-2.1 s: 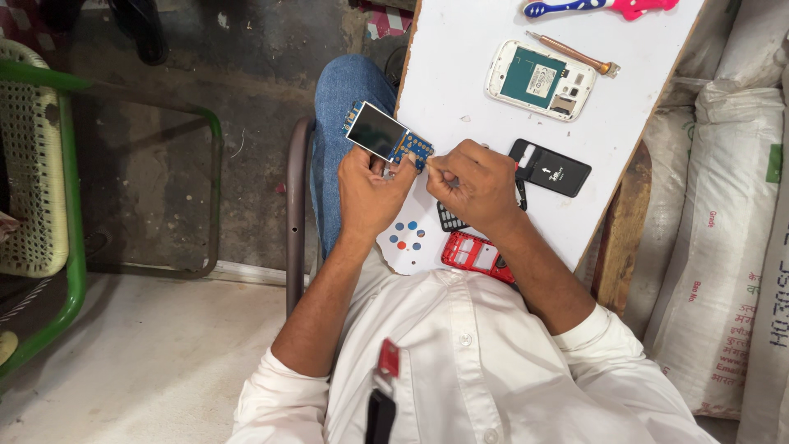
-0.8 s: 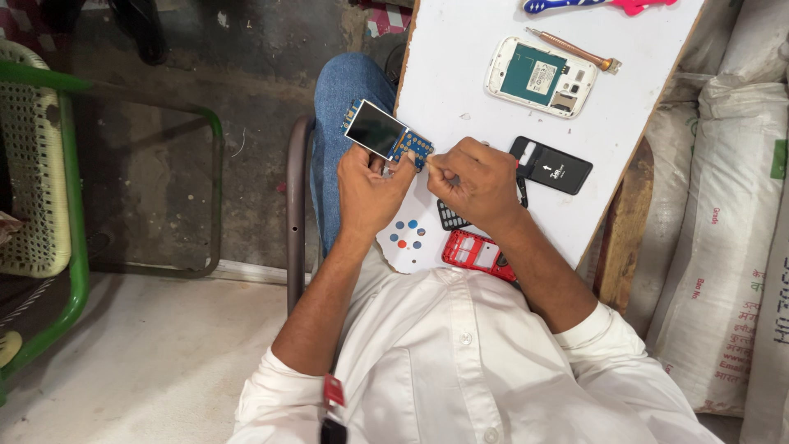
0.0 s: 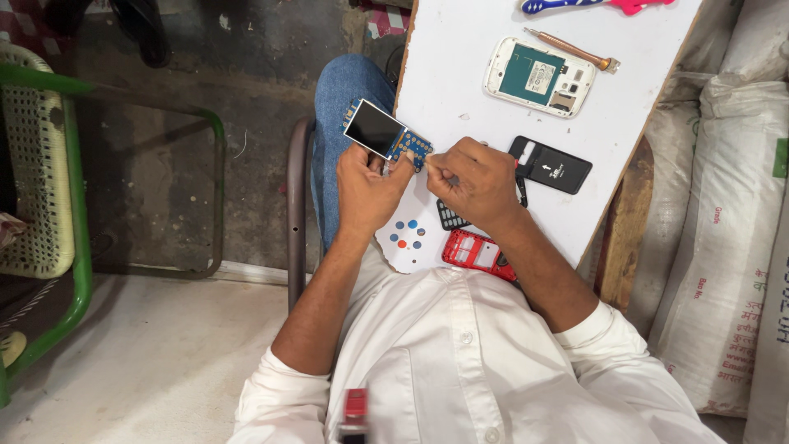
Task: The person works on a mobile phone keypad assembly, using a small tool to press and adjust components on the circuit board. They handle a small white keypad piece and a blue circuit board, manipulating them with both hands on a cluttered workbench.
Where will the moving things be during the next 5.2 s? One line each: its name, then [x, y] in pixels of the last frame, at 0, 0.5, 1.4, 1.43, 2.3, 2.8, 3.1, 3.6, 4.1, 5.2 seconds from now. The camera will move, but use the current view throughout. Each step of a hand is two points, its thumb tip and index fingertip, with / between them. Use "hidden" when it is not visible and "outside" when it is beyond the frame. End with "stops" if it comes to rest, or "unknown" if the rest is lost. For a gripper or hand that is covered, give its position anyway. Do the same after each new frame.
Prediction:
thin black metal tweezers: [448, 176] [450, 176] [449, 175] [449, 175] [459, 166] [472, 174] [463, 177] stops
right hand: [430, 163]/[434, 163] [432, 163]/[435, 160] [432, 164]/[434, 163] [432, 164]/[435, 162] [437, 159]/[439, 151] [448, 165]/[448, 155] [445, 170]/[445, 165] [442, 173]/[443, 166] [439, 168]/[442, 163] [441, 166]/[442, 159]

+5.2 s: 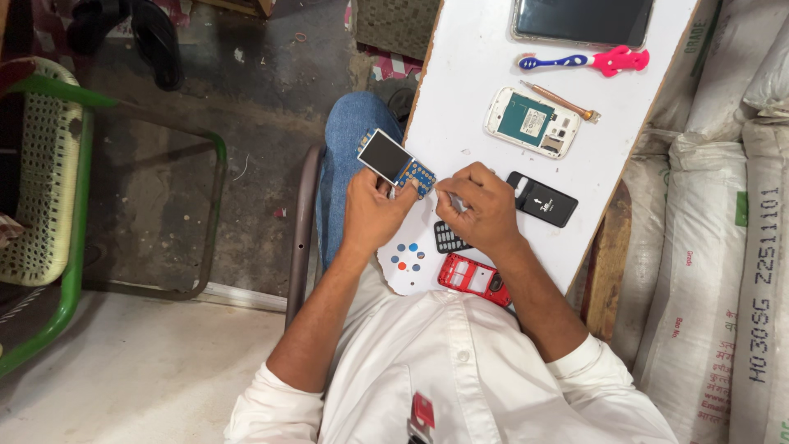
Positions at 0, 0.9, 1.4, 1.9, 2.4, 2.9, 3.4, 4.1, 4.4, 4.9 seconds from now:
blue phone circuit board with screen: [396, 164] [397, 158] [397, 159] [397, 159] [397, 159] [396, 160] [395, 159] [403, 193] [413, 213] [442, 229]
thin black metal tweezers: [456, 200] [454, 206] [454, 204] [453, 205] [453, 205] [452, 205] [454, 203] [475, 203] [471, 203] [463, 202]
left hand: [415, 184]/[410, 177] [413, 183]/[413, 175] [414, 183]/[414, 174] [413, 183]/[413, 175] [414, 184]/[414, 175] [413, 183]/[411, 173] [411, 182]/[409, 174] [432, 199]/[425, 190] [451, 215]/[437, 209] [432, 311]/[453, 231]
right hand: [439, 193]/[441, 187] [436, 194]/[437, 189] [436, 193]/[436, 188] [435, 194]/[436, 189] [436, 194]/[436, 188] [435, 194]/[435, 188] [436, 193]/[437, 186] [455, 195]/[450, 189] [462, 196]/[457, 191] [473, 202]/[468, 198]

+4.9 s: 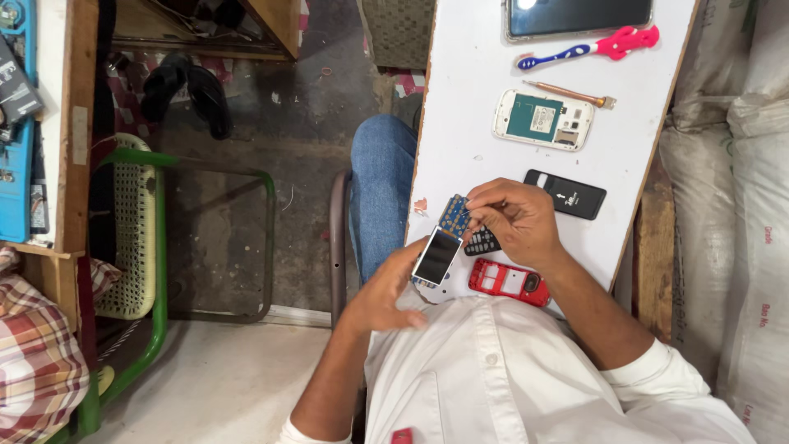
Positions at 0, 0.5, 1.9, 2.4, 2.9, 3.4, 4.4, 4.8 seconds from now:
blue phone circuit board with screen: [444, 243] [429, 241] stops
left hand: [432, 326]/[452, 244] [416, 218]/[445, 224] [423, 213]/[445, 212] stops
right hand: [477, 211]/[472, 208] [447, 212]/[442, 204] [442, 209]/[444, 203] stops

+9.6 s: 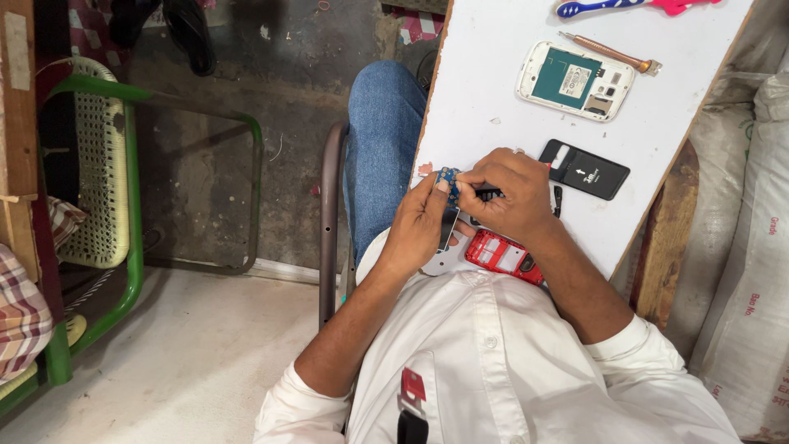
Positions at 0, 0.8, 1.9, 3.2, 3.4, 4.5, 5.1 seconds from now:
blue phone circuit board with screen: [449, 211] [448, 210] [455, 173] [457, 162] [455, 164] [416, 170] [416, 170]
left hand: [444, 180]/[467, 183] [444, 178]/[468, 183] [402, 171]/[416, 127] [426, 191]/[478, 189] [430, 195]/[480, 186] [443, 191]/[440, 149] [443, 190]/[442, 150]
right hand: [459, 181]/[464, 176] [462, 180]/[466, 174] [510, 164]/[512, 158] [475, 213]/[479, 213] [470, 213]/[477, 215] [467, 180]/[475, 176] [463, 179]/[470, 175]

